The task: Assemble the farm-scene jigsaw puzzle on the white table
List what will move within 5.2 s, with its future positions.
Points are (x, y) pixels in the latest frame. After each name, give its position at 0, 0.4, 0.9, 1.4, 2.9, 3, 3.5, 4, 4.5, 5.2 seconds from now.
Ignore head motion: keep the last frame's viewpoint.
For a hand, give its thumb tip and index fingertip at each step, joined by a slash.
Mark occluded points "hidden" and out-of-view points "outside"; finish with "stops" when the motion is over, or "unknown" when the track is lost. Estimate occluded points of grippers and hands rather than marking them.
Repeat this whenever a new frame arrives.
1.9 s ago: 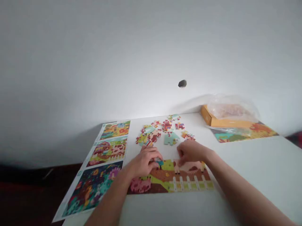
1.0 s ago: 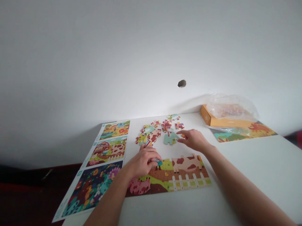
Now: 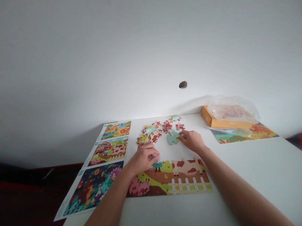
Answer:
mint-green puzzle piece: (173, 137) (173, 139) (171, 139) (175, 137) (173, 137) (173, 138) (178, 138) (190, 150) (193, 152) (184, 141)
left hand: (158, 156)/(159, 157) (153, 149)/(155, 139) (157, 150)/(160, 142) (173, 149)/(176, 145) (158, 141)/(154, 136) (158, 141)/(155, 135) (158, 138)/(159, 132) (180, 170)/(183, 161) stops
right hand: (180, 137)/(180, 134) (174, 141)/(177, 134) (174, 138)/(174, 134) (182, 137)/(185, 132) (175, 144)/(177, 135) (175, 143)/(177, 135) (181, 134)/(176, 132) (188, 148)/(184, 145) (191, 149)/(187, 147) (184, 139)/(181, 135)

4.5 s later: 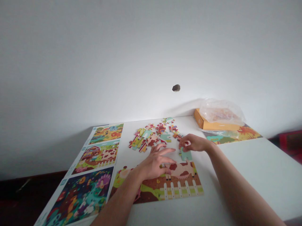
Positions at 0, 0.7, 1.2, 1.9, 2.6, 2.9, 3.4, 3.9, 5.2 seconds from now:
mint-green puzzle piece: (185, 154) (177, 144) (174, 136) (170, 137) (167, 138) (167, 137) (166, 138) hidden hidden
left hand: (171, 172)/(176, 166) (172, 173)/(177, 165) (165, 152)/(167, 151) (149, 143)/(145, 138) (151, 144)/(153, 137) (150, 143)/(152, 135) (147, 138)/(146, 132) (139, 141)/(141, 133) (153, 147)/(156, 139)
right hand: (184, 151)/(180, 150) (177, 141)/(174, 137) (179, 134)/(176, 130) (172, 140)/(170, 134) (172, 140)/(170, 135) (172, 140)/(170, 136) (172, 138)/(170, 134) (170, 137)/(167, 138) (165, 150)/(161, 140)

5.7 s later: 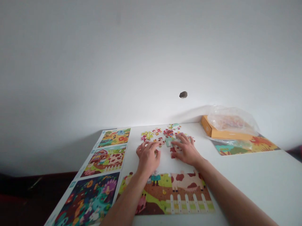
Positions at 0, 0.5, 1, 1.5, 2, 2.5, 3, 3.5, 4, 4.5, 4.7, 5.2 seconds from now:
lime-green puzzle piece: hidden (155, 151) (155, 149) (154, 149) (165, 150) (171, 150) (185, 158) (193, 162) (194, 165) (185, 141) (183, 142) (181, 139)
left hand: (157, 151)/(159, 143) (156, 152)/(155, 145) (157, 151)/(152, 144) (156, 150)/(151, 142) (165, 151)/(163, 143) (166, 151)/(166, 146) (172, 162)/(175, 160) (174, 168)/(176, 168) (178, 181)/(178, 170) (175, 177)/(176, 161) (165, 154)/(164, 142) (159, 152)/(164, 145)
right hand: (174, 154)/(172, 143) (174, 155)/(171, 143) (175, 151)/(173, 142) (175, 149)/(173, 143) (171, 154)/(167, 145) (174, 151)/(175, 152) (185, 157)/(187, 155) (194, 161)/(193, 159) (195, 165)/(194, 161) (189, 138)/(188, 138) (186, 141)/(184, 136) (180, 149)/(177, 148)

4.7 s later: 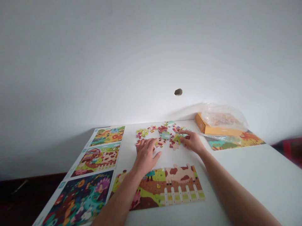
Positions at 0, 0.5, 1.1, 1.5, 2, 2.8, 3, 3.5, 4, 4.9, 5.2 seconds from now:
pink cow-spotted puzzle piece: hidden (160, 144) (161, 149) (156, 148) (157, 145) (150, 143) (153, 145) (162, 148) (168, 148) (165, 149) (165, 149)
left hand: (159, 152)/(159, 139) (153, 150)/(159, 142) (159, 152)/(161, 146) (156, 149)/(155, 144) (157, 147)/(158, 143) (150, 144)/(149, 147) (153, 144)/(153, 146) (161, 151)/(161, 142) (164, 155)/(166, 152) (164, 155)/(164, 144) (163, 155)/(164, 144)
right hand: (181, 138)/(179, 134) (174, 146)/(171, 145) (171, 147)/(171, 135) (176, 159)/(169, 138) (170, 154)/(168, 137) (173, 147)/(169, 139) (173, 146)/(169, 140) (168, 149)/(170, 152) (170, 143)/(172, 146) (169, 148)/(168, 142) (169, 148)/(168, 142)

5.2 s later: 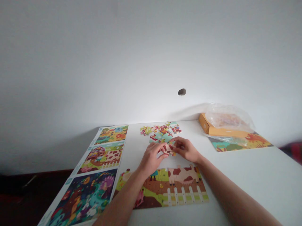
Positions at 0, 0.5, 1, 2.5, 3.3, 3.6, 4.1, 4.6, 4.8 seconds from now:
pink cow-spotted puzzle piece: (168, 149) (168, 149) (169, 150) (189, 160) stops
left hand: (166, 155)/(168, 144) (167, 155)/(167, 144) (167, 155)/(168, 144) (175, 179)/(178, 171) stops
right hand: (172, 148)/(171, 142) (172, 148)/(171, 143) (173, 147)/(171, 143) (190, 160)/(185, 156) (190, 165)/(190, 158) (191, 165)/(189, 159) (191, 165)/(187, 157) (190, 164)/(182, 147) (191, 164)/(182, 147)

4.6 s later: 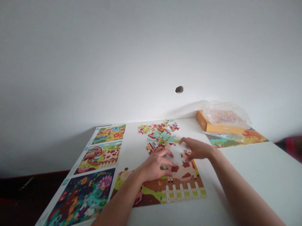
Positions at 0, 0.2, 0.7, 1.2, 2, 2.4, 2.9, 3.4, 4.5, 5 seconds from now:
left hand: (173, 176)/(175, 168) (173, 175)/(176, 168) (174, 175)/(176, 168) (175, 175)/(177, 171) (175, 175)/(177, 171) (176, 175)/(178, 172) (175, 175)/(178, 171) (146, 147)/(153, 143) (157, 148)/(157, 141) (164, 153)/(166, 141)
right hand: (188, 162)/(180, 145) (189, 161)/(180, 144) (182, 157)/(181, 143) (186, 150)/(189, 148) (188, 150)/(190, 150) (188, 154)/(190, 153) (186, 169)/(189, 159) (170, 147)/(167, 145) (178, 145)/(173, 132) (171, 148)/(172, 136)

